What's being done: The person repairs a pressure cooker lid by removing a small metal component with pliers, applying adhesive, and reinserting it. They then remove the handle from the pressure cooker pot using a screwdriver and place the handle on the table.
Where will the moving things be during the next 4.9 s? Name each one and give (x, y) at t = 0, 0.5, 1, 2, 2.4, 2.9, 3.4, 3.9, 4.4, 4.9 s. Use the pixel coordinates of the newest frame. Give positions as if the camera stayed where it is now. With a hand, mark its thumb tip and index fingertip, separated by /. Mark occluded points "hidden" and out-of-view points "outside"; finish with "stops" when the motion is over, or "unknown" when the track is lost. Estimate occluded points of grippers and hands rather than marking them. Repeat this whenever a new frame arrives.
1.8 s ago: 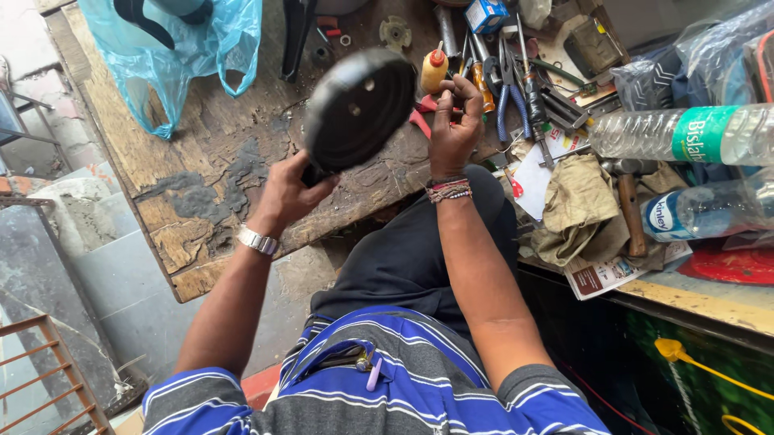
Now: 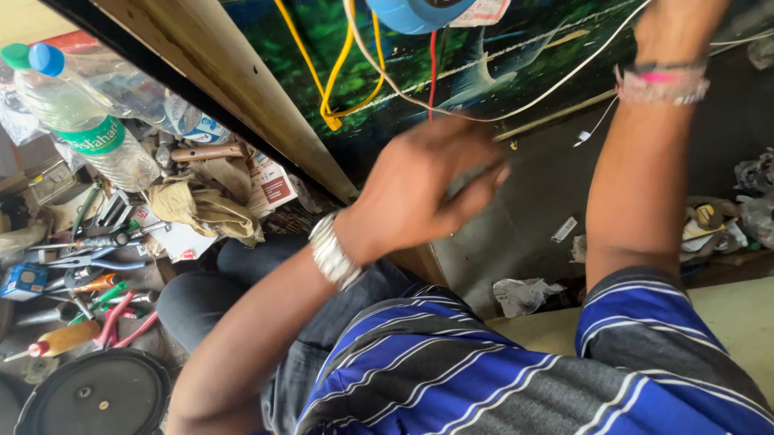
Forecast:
small red and white packet: hidden outside (716, 12) (226, 359) (164, 356) (145, 353) (166, 358) (185, 363) (164, 364) (139, 338)
left hand: (493, 175)/(496, 155) outside outside (220, 339)/(230, 336) (171, 349)/(174, 343) (146, 357)/(141, 351) (157, 350)/(163, 345) (175, 346)/(193, 346) (152, 349)/(169, 345) (134, 336)/(142, 342)

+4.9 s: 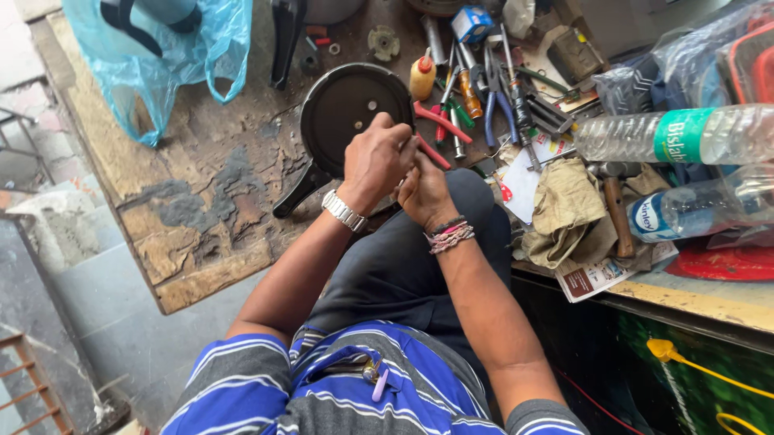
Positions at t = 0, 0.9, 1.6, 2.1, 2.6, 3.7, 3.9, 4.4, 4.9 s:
small red and white packet: (408, 136) (464, 90) stops
small metal safety valve: hidden (377, 156) (386, 141) (385, 140) (380, 138) (374, 128) (375, 127) stops
left hand: (418, 139)/(407, 143) (368, 154)/(375, 155) (374, 138)/(384, 143) (373, 141)/(381, 144) (370, 136)/(383, 138) (363, 127)/(372, 133) (364, 122)/(374, 129) stops
right hand: (416, 149)/(403, 153) (377, 161)/(383, 150) (383, 151)/(396, 121) (384, 153)/(396, 120) (380, 144)/(393, 122) (375, 134)/(385, 115) stops

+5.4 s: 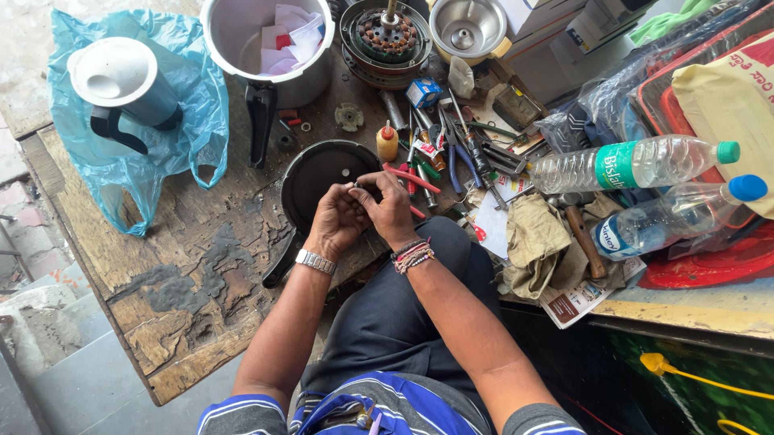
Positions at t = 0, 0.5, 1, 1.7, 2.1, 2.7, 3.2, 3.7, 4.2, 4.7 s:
black pressure cooker lid: (333, 188) (333, 188) (333, 188) (333, 188) (333, 192) (337, 194) (335, 190) (350, 204) stops
small metal safety valve: (353, 185) (352, 186) (357, 184) (367, 185) (373, 186) (379, 177) (374, 173) (356, 184) (352, 188) (353, 190)
left hand: (347, 183)/(353, 188) (348, 183)/(353, 189) (350, 181)/(354, 186) (324, 127)/(316, 125) (331, 141)/(338, 150) (323, 132)/(339, 163) (297, 157)/(322, 156) (311, 171)/(337, 177) stops
right hand: (353, 189)/(360, 179) (355, 190)/(356, 182) (356, 191)/(358, 177) (368, 186)/(374, 183) (373, 187)/(376, 186) (378, 177)/(384, 176) (375, 175)/(381, 170) (356, 181)/(356, 177) (352, 191)/(352, 182) (356, 193)/(353, 183)

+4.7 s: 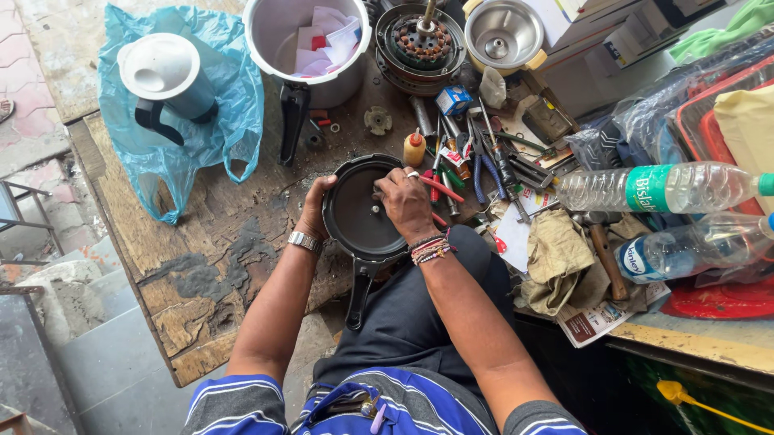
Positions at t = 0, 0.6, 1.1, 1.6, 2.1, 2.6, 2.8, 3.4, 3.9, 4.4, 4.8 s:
right hand: (379, 195)/(377, 185) (380, 192)/(379, 184) (374, 193)/(384, 186) (370, 190)/(387, 187) (370, 191)/(382, 181) (372, 191)/(381, 184) (368, 190)/(387, 185) (374, 191)/(382, 185) (393, 180)/(394, 171) (384, 190)/(383, 178) (378, 197)/(385, 185)

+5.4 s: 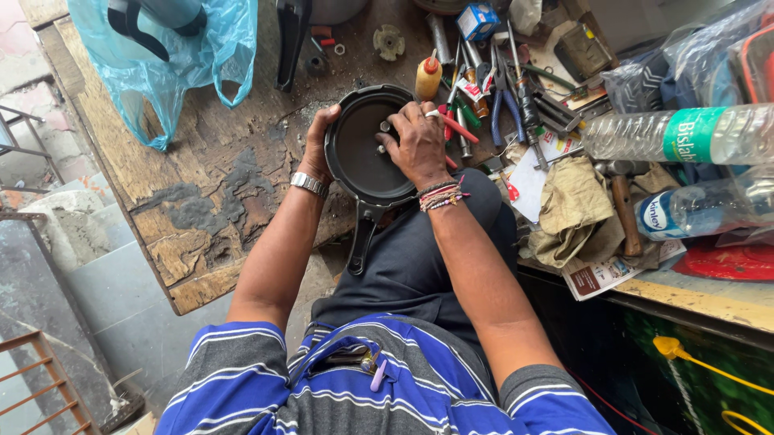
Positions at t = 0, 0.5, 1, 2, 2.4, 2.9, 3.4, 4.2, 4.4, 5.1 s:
left hand: (331, 104)/(362, 111) (330, 106)/(361, 112) (329, 108)/(357, 111) (337, 106)/(370, 114) (331, 112)/(362, 114) (333, 110)/(366, 113) (334, 113)/(366, 118) (334, 116)/(365, 122) (331, 117)/(362, 123) (341, 114)/(370, 126)

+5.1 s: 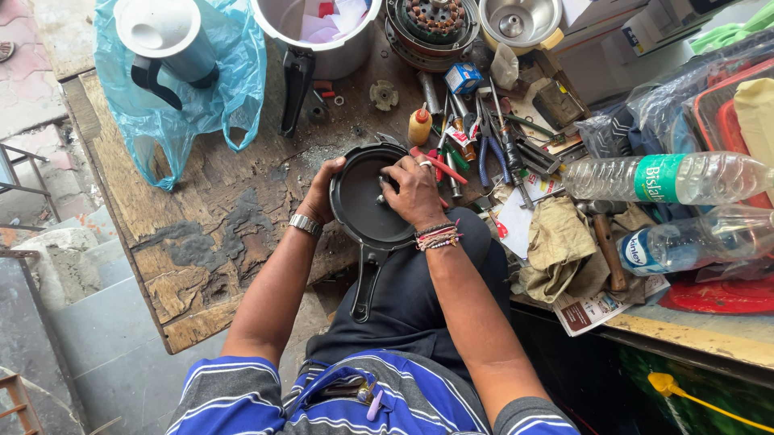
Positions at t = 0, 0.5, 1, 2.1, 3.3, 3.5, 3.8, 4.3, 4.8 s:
black pressure cooker lid: (379, 197) (375, 198) (378, 199) (375, 200) (356, 163) (358, 163) (358, 170) stops
small metal safety valve: (383, 180) (383, 182) hidden hidden (355, 142) (355, 141) (353, 149) (353, 149) (347, 151)
red-handled pliers: (438, 173) (438, 173) (438, 173) (438, 173) (438, 173) (438, 173) (438, 173) (427, 166) (423, 165)
left hand: (339, 157)/(366, 168) (333, 160)/(362, 165) (337, 160)/(366, 166) (332, 161)/(358, 169) (326, 131)/(340, 122) (326, 141)/(340, 120) (326, 143)/(336, 137) (327, 130)/(337, 132) (329, 133)/(337, 137)
right hand: (383, 184)/(383, 172) (381, 183)/(381, 175) (381, 187)/(383, 176) (374, 184)/(387, 181) (398, 162)/(409, 142) (400, 165)/(411, 134) (407, 164)/(411, 136) (428, 192)/(435, 174) (440, 183)/(446, 180)

